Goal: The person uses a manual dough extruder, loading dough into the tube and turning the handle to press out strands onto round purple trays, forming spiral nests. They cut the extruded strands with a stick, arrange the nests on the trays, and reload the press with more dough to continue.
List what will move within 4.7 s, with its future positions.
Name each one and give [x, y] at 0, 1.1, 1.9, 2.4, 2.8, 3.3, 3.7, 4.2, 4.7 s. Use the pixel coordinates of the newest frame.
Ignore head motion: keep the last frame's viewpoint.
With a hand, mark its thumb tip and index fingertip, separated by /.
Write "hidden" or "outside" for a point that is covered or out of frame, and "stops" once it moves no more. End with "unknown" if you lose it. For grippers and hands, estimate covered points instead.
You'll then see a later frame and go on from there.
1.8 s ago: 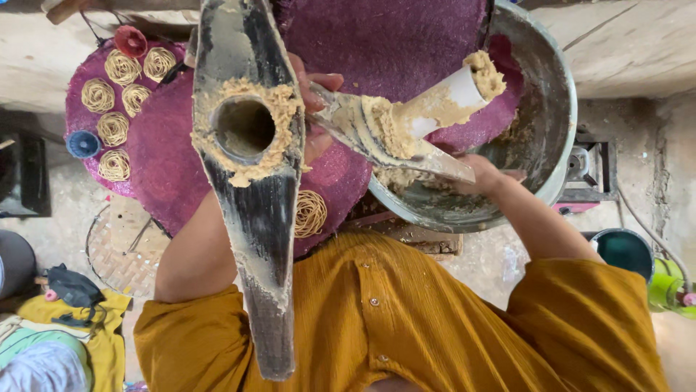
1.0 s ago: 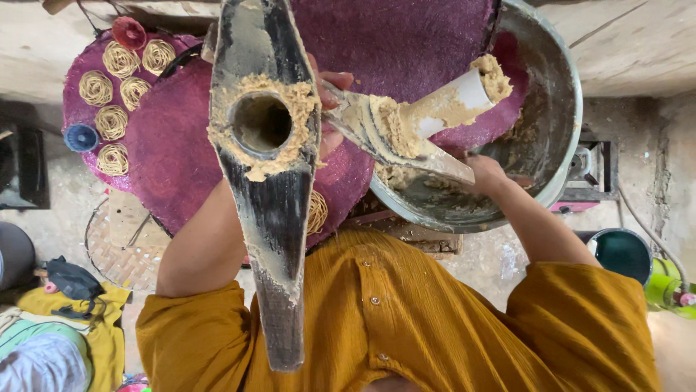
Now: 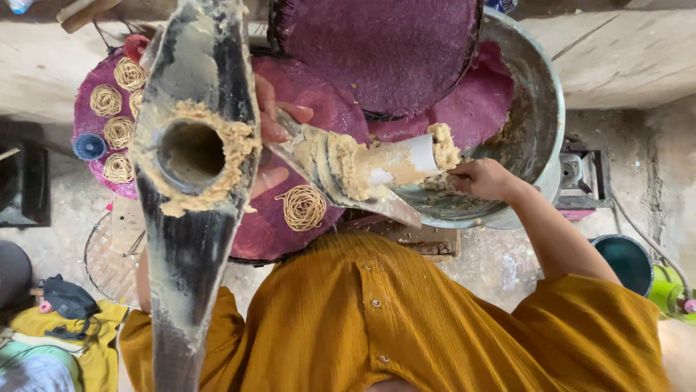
dark wooden press handle with metal barrel: [193, 155] [206, 168] [412, 176] [406, 150] [409, 143] [403, 138] [417, 146] [394, 133] [405, 144]
wooden press handle with white plunger: [339, 171] [331, 180] [385, 205] [384, 190] [389, 184] [384, 186] [385, 187] [389, 189] [383, 193]
long wooden dough spatula: [451, 176] [446, 187] [551, 168] [557, 159] [602, 152] [623, 168] [578, 167] [596, 153] [596, 161]
left hand: [277, 176]/[281, 138] [251, 193]/[264, 159] [411, 165]/[412, 147] [395, 140]/[397, 122] [400, 140]/[397, 115] [401, 141]/[397, 120] [398, 146]/[400, 124] [400, 126]/[391, 109] [402, 138]/[392, 127]
right hand: [452, 183]/[446, 174] [444, 191]/[438, 185] [551, 182]/[540, 164] [498, 159]/[488, 158] [573, 166]/[588, 155] [560, 149]/[577, 150] [517, 165]/[515, 166] [564, 152]/[586, 149] [559, 165]/[578, 160]

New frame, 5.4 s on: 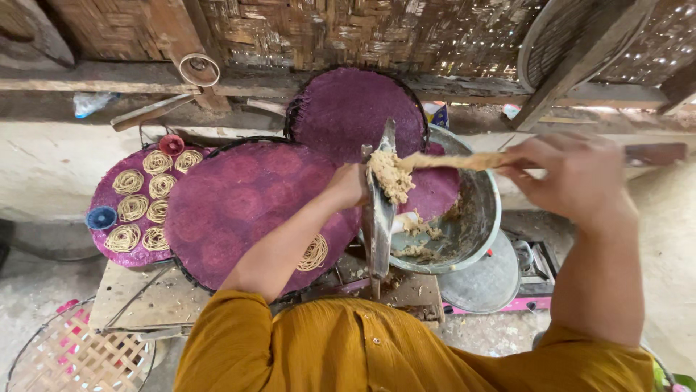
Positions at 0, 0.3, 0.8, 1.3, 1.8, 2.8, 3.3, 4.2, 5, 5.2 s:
dark wooden press handle with metal barrel: [383, 194] [387, 191] [393, 198] [374, 180] [398, 193] [407, 180] [406, 184] [261, 211] [276, 233] [273, 220]
wooden press handle with white plunger: [370, 233] [376, 231] [371, 235] [377, 231] [377, 229] [393, 216] [392, 221] [352, 218] [281, 211] [284, 195]
long wooden dough spatula: [527, 159] [511, 179] [482, 187] [494, 185] [477, 180] [462, 221] [457, 218] [456, 261] stops
left hand: [379, 188]/[373, 181] [382, 182]/[375, 178] [382, 193]/[381, 183] [377, 176]/[368, 172] [386, 186]/[389, 175] [411, 170]/[395, 170] [409, 173]/[400, 167] [271, 220]/[276, 164] [282, 245]/[269, 224] [280, 234]/[273, 209]
right hand: [498, 167]/[510, 161] [487, 193]/[501, 178] [442, 198]/[443, 185] [477, 192]/[485, 180] [439, 190]/[436, 182] [451, 219]/[460, 216] [447, 220]/[457, 216] [393, 238]/[345, 231] [303, 287]/[294, 205] [322, 277]/[303, 218]

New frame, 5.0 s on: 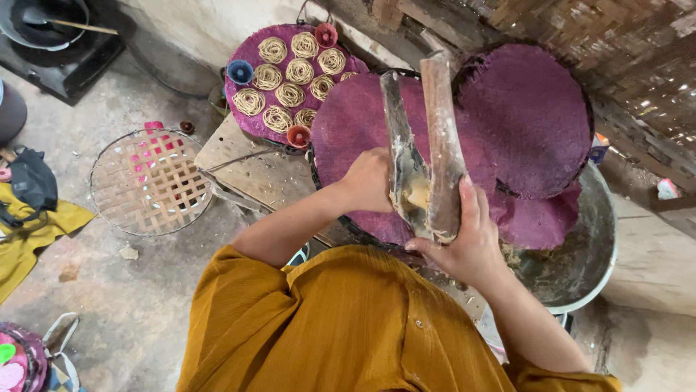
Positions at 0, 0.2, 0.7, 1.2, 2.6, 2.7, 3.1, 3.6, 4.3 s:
dark wooden press handle with metal barrel: [410, 185] [415, 171] [429, 200] [426, 202] [439, 188] [440, 177] [437, 177] [430, 168] [437, 177]
wooden press handle with white plunger: [446, 174] [454, 159] [480, 185] [458, 189] [476, 183] [476, 171] [465, 172] stops
left hand: [409, 199]/[409, 174] [414, 188]/[420, 161] [399, 94]/[432, 51] [355, 59]/[382, 82] [389, 47]/[429, 64] [396, 37]/[429, 59] [388, 37]/[421, 44] [376, 34]/[416, 40] [396, 42]/[441, 49]
right hand: [416, 249]/[472, 178] [456, 257]/[450, 188] [522, 239]/[453, 231] [502, 254]/[468, 248] [511, 258]/[483, 250] [507, 237]/[482, 236] [498, 228]/[483, 230] [492, 235]/[489, 230] [498, 243]/[481, 243]

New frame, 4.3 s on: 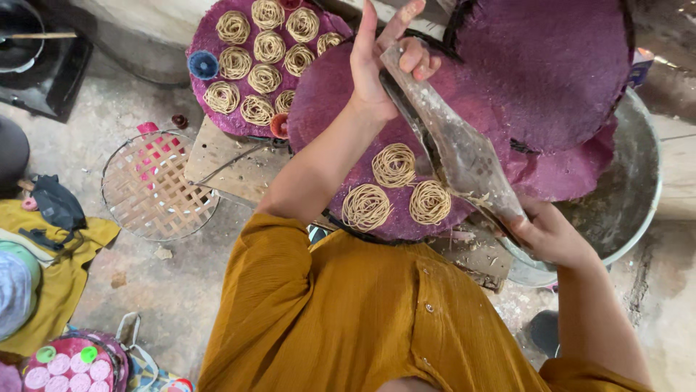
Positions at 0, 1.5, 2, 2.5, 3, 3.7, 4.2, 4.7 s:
dark wooden press handle with metal barrel: [438, 161] [468, 148] [489, 166] [468, 140] [524, 135] [565, 174] [647, 197] [652, 260]
wooden press handle with white plunger: [468, 156] [495, 146] [509, 164] [489, 142] [556, 138] [599, 179] [691, 203] outside
left hand: [361, 8]/[420, 6] outside outside/[509, 8] outside [468, 100]/[444, 124] [494, 113]/[470, 122] [637, 186]/[642, 176] [606, 244]/[615, 241]
right hand: [516, 220]/[499, 215] [530, 208]/[529, 190] [530, 222]/[541, 202] [505, 195]/[503, 181] [563, 205]/[538, 196] [599, 251]/[570, 232] outside/[679, 215] outside

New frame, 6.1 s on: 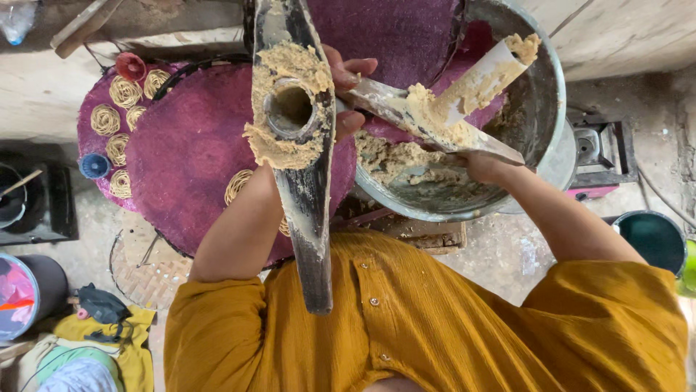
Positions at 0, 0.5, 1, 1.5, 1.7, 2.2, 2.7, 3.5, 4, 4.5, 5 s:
dark wooden press handle with metal barrel: [290, 108] [276, 117] [218, 146] [396, 166] [406, 164] [395, 122] [420, 138] [400, 131] [418, 145] [386, 114] [409, 136]
wooden press handle with white plunger: [433, 120] [418, 129] [308, 206] [369, 199] [365, 211] [375, 182] [384, 193] [380, 186] [383, 194] [389, 184] [383, 190]
long wooden dough spatula: [462, 161] [437, 177] [509, 166] [573, 143] [576, 161] [600, 122] [541, 142] [565, 173] [540, 173] [527, 138] [578, 167]
left hand: [363, 109]/[342, 85] [347, 127]/[326, 95] [287, 159]/[285, 123] [379, 156]/[383, 136] [391, 148]/[393, 132] [378, 118]/[379, 96] [391, 135]/[395, 122] [375, 126]/[383, 114] [387, 139]/[400, 118] [378, 111]/[371, 88] [395, 125]/[397, 112]
right hand: [450, 165]/[443, 157] [429, 178]/[428, 178] [524, 182]/[515, 168] [577, 174]/[569, 124] [498, 172]/[482, 127] [584, 141]/[616, 103] [467, 161]/[491, 139] [533, 159]/[535, 152] [476, 167]/[472, 168] [521, 136]/[543, 127] [524, 168]/[553, 146]

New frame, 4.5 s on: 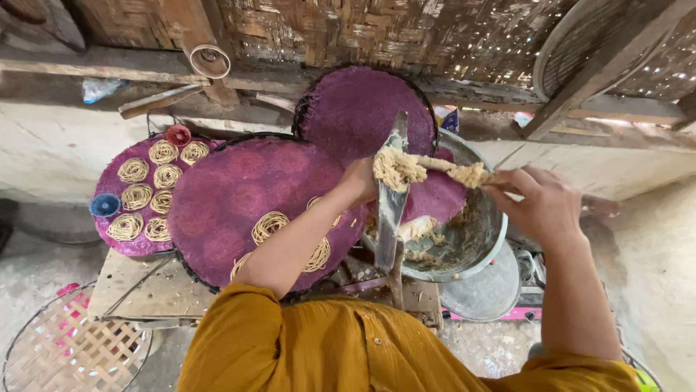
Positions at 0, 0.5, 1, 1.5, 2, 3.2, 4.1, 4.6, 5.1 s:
dark wooden press handle with metal barrel: [393, 185] [410, 201] [402, 204] [403, 184] [399, 175] [412, 199] [285, 137] [333, 185] [407, 245]
wooden press handle with white plunger: [390, 240] [386, 242] [381, 240] [399, 233] [398, 237] [389, 239] [355, 245] [397, 190] [406, 177]
long wooden dough spatula: [498, 183] [530, 194] [498, 207] [458, 221] [461, 239] [479, 227] [428, 273] [438, 248] [428, 249]
left hand: [388, 181]/[383, 167] [401, 191]/[401, 184] [383, 188]/[387, 182] [394, 182]/[388, 164] [398, 179]/[392, 171] [420, 189]/[412, 181] [292, 160]/[307, 150] [372, 193]/[372, 172] [415, 232]/[408, 215]
right hand: [492, 187]/[505, 181] [499, 198]/[513, 189] [460, 201]/[460, 195] [465, 227]/[470, 221] [463, 233]/[471, 226] [486, 227]/[491, 217] [430, 281]/[440, 274] [438, 261]/[442, 260] [427, 257]/[430, 257]

